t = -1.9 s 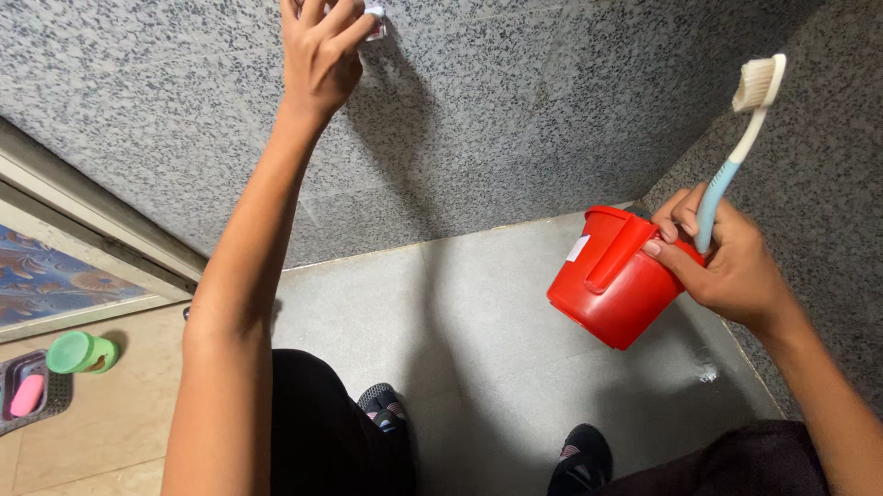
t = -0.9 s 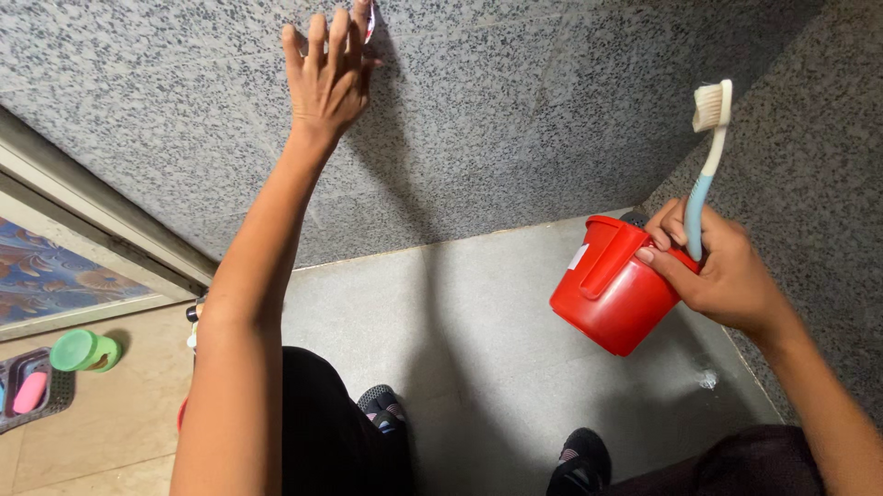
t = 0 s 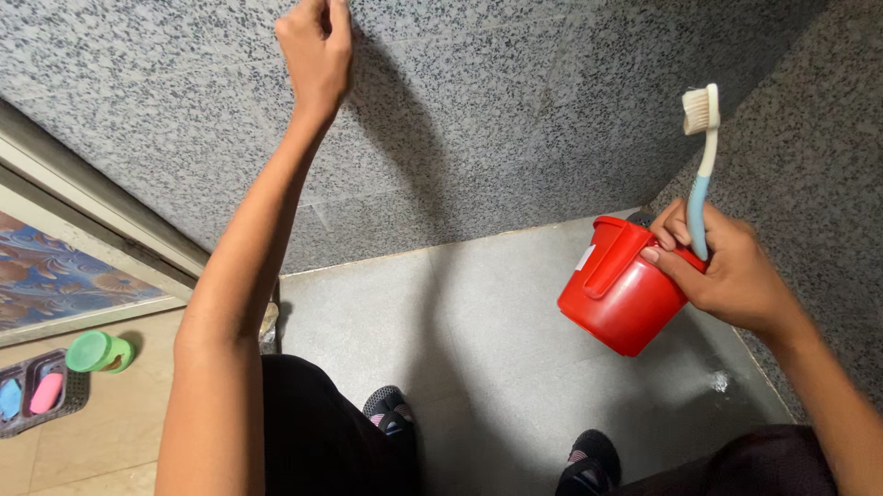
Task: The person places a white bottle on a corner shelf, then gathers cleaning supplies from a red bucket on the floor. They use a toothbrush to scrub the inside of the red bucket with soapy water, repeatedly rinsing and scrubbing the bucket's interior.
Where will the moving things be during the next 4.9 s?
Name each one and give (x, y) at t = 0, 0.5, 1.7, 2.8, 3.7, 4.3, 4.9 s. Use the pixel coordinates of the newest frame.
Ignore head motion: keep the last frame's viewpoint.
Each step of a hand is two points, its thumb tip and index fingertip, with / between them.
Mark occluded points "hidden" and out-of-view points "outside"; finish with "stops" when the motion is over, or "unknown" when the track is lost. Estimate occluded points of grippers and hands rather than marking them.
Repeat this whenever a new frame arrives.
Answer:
red plastic mug: (628, 287) (631, 285) (626, 291) (626, 290) (593, 311) (549, 172) (532, 180)
blue and white toothbrush: (705, 172) (697, 174) (685, 177) (683, 173) (728, 167) (582, 217) (600, 198)
small white and purple sachet: hidden hidden (347, 6) (362, 21) (403, 181) (432, 297) (432, 297)
left hand: outside/(335, 13) outside (317, 42)/(335, 14) (347, 8)/(349, 3) (579, 279)/(576, 254) (507, 178)/(509, 171) (491, 187)/(503, 176)
right hand: (649, 256)/(674, 250) (648, 252)/(681, 248) (645, 255)/(677, 252) (642, 251)/(676, 247) (626, 267)/(669, 250) (621, 251)/(626, 273) (621, 253)/(626, 262)

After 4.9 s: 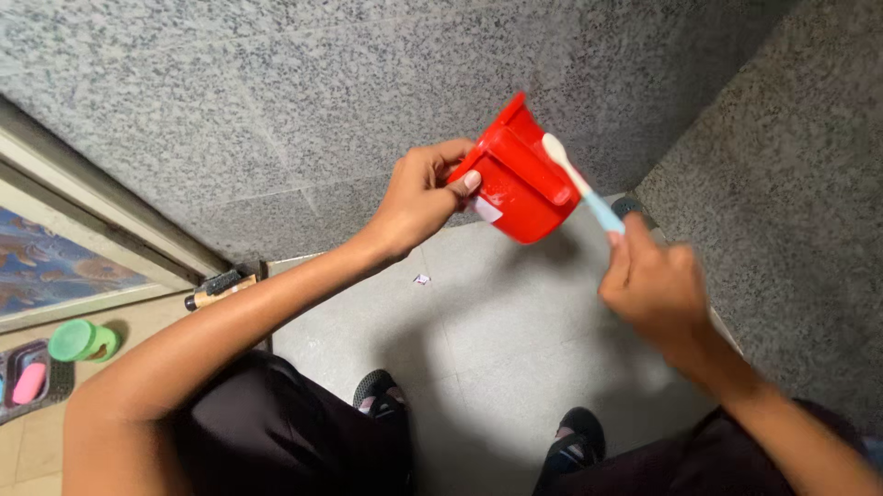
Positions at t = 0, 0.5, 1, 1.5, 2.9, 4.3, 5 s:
red plastic mug: (519, 174) (515, 197) (477, 192) (447, 127) (493, 180) (484, 167) (473, 165)
blue and white toothbrush: (586, 193) (570, 177) (552, 211) (547, 225) (530, 263) (539, 226) (551, 232)
left hand: (478, 180)/(491, 169) (464, 199)/(480, 193) (451, 191)/(457, 180) (446, 201)/(461, 163) (456, 241)/(473, 231) (470, 177)/(462, 175) (468, 182)/(455, 178)
right hand: (606, 247)/(610, 257) (589, 237)/(592, 246) (584, 259)/(592, 273) (573, 267)/(581, 280) (562, 261)/(570, 250) (554, 255)/(558, 265) (574, 255)/(582, 259)

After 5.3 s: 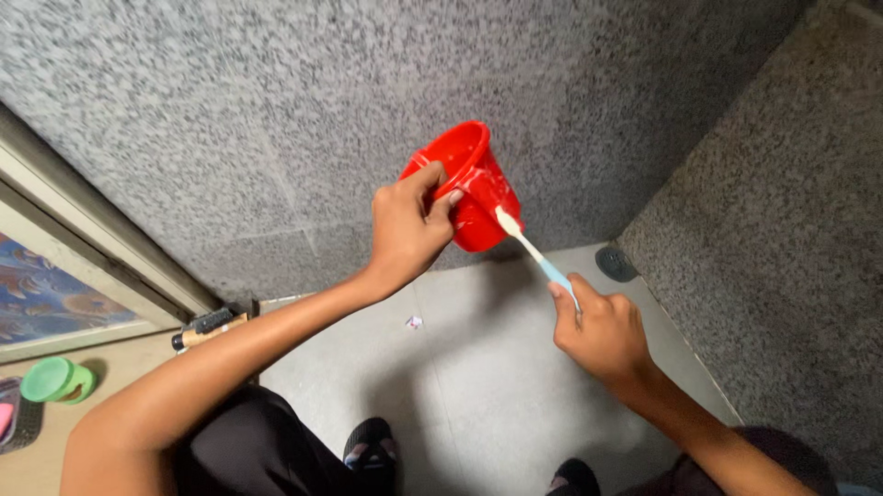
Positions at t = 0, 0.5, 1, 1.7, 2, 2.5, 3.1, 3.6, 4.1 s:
red plastic mug: (468, 186) (469, 192) (467, 184) (471, 214) (459, 195) (488, 212) (476, 309) (491, 312) (492, 315)
blue and white toothbrush: (539, 259) (540, 264) (537, 255) (538, 265) (536, 263) (539, 272) (544, 267) (558, 265) (554, 263)
left hand: (459, 193)/(443, 196) (459, 196)/(444, 198) (453, 193)/(440, 193) (465, 216)/(453, 215) (449, 202)/(436, 206) (462, 206)/(452, 211) (468, 247)/(458, 259) (479, 247)/(470, 261) (475, 247)/(467, 261)
right hand: (558, 284)/(566, 289) (556, 287)/(567, 289) (552, 284)/(562, 301) (550, 287)/(559, 305) (554, 289)/(564, 298) (555, 294)/(563, 320) (579, 274)/(611, 296) (582, 277)/(606, 302) (580, 276)/(601, 294)

